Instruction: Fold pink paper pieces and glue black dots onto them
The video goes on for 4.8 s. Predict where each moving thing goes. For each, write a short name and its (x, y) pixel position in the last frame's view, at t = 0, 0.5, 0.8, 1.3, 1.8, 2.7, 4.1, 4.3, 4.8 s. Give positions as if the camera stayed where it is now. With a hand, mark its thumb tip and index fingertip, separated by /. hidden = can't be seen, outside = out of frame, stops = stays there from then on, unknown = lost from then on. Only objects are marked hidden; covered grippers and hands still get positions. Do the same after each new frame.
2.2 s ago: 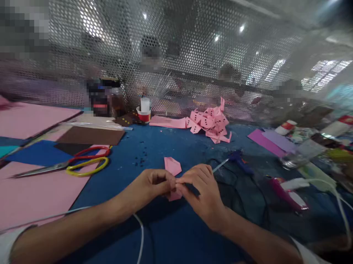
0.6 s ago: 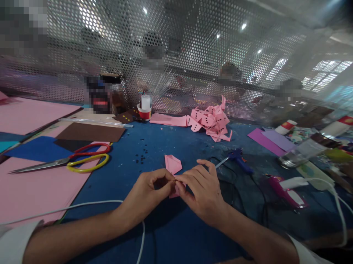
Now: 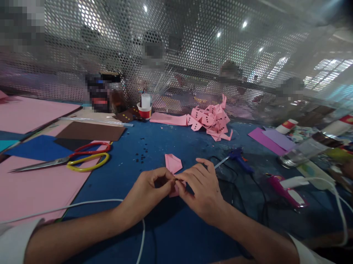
left hand: (175, 183)/(176, 189) (176, 184)/(177, 190) (176, 184)/(177, 191) (175, 183)/(177, 190) (175, 182)/(174, 189) (163, 169)/(163, 176) (157, 154)/(155, 159) (155, 155)/(158, 154) (159, 161)/(168, 159)
right hand: (180, 181)/(178, 181) (180, 180)/(179, 183) (180, 178)/(179, 183) (180, 179)/(178, 183) (179, 181)/(177, 182) (183, 174)/(184, 178) (188, 156)/(187, 157) (174, 200)/(177, 187) (175, 185)/(179, 185)

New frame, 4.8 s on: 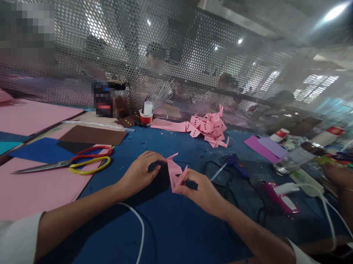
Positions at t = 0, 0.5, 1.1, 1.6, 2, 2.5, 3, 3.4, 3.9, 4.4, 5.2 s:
folded pink paper glasses: (175, 175) (181, 176) (174, 169) (176, 159) (177, 161) (176, 163) (175, 170) (182, 175) (176, 167) (175, 172) (176, 172)
left hand: (160, 165)/(168, 163) (168, 171)/(172, 172) (169, 166)/(171, 164) (157, 144)/(163, 143) (159, 148)/(162, 154) (160, 151)/(160, 156) (163, 154)/(162, 159) (176, 179)/(173, 181) (169, 187)/(176, 189) (170, 192)/(171, 195) (170, 187)/(171, 190)
right hand: (175, 188)/(178, 189) (194, 171)/(191, 176) (192, 171)/(189, 161) (196, 164)/(195, 166) (197, 163)/(195, 165) (196, 164)/(194, 166) (190, 171)/(187, 171) (189, 180)/(187, 171) (182, 187)/(179, 185) (175, 197)/(176, 194) (177, 190)/(178, 193)

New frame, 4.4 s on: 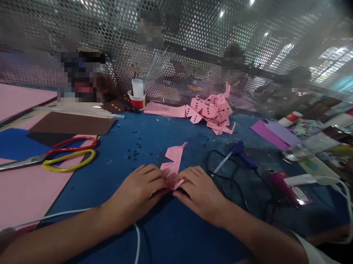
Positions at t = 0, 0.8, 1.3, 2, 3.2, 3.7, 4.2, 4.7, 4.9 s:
left hand: (167, 189)/(169, 191) (168, 182)/(169, 186) (168, 182)/(167, 185) (166, 182)/(165, 185) (169, 183)/(170, 187) (170, 193)/(167, 194) (165, 195)/(167, 193) stops
right hand: (173, 194)/(175, 189) (176, 186)/(177, 188) (176, 185)/(178, 188) (177, 184)/(180, 187) (181, 184)/(181, 184) (182, 183)/(180, 182) (180, 185)/(180, 183) (182, 182)/(181, 182) (181, 182)/(181, 182)

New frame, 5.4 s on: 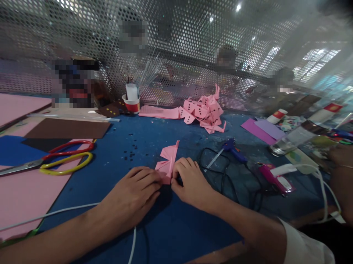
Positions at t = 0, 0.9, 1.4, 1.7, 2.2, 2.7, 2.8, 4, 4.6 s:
folded pink paper glasses: (168, 162) (168, 162) (167, 156) (162, 154) (157, 152) (158, 158) (159, 158) (163, 159) (164, 161)
left hand: (160, 190)/(164, 189) (157, 187)/(165, 182) (160, 172)/(163, 155) (146, 150)/(149, 145) (138, 144)/(138, 143) (138, 146)/(138, 143) (139, 147)/(139, 144) (142, 146)/(148, 145) (146, 147)/(153, 148)
right hand: (176, 179)/(176, 178) (177, 178)/(175, 174) (179, 172)/(170, 162) (191, 157)/(187, 147) (188, 159)/(184, 150) (187, 158)/(183, 148) (189, 157)/(181, 150) (185, 160)/(182, 159) (187, 163)/(182, 159)

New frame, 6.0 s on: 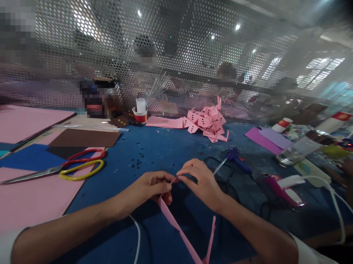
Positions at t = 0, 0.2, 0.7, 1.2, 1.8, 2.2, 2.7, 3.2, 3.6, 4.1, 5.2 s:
folded pink paper glasses: (181, 232) (174, 231) (170, 234) (168, 234) (155, 231) (155, 229) (158, 239) (156, 245) (152, 244) (152, 244) (148, 244)
left hand: (176, 185)/(178, 184) (176, 183)/(178, 179) (175, 183)/(178, 181) (175, 183)/(174, 187) (166, 188)/(169, 190) (164, 188)/(168, 190) (164, 188)/(167, 189) (166, 188)/(169, 190) stops
right hand: (180, 176)/(177, 176) (179, 178)/(175, 176) (179, 177)/(178, 177) (178, 180)/(175, 182) (176, 185)/(173, 188) (176, 184)/(174, 189) (175, 185)/(173, 188) (175, 185)/(174, 187) (175, 181)/(173, 181) (173, 185)/(173, 184) (174, 183)/(176, 185)

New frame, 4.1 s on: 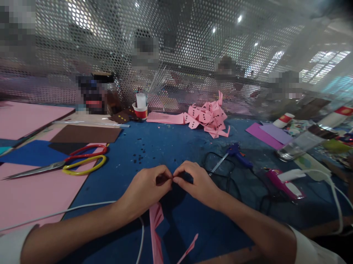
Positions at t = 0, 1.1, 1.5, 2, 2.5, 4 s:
folded pink paper glasses: (156, 235) (152, 235) (148, 235) (146, 232) (148, 232) (149, 234)
right hand: (175, 179)/(174, 178) (176, 177)/(178, 179) (176, 178)/(175, 179) (177, 175)/(177, 177) (179, 172)/(176, 176) (176, 174)/(178, 178)

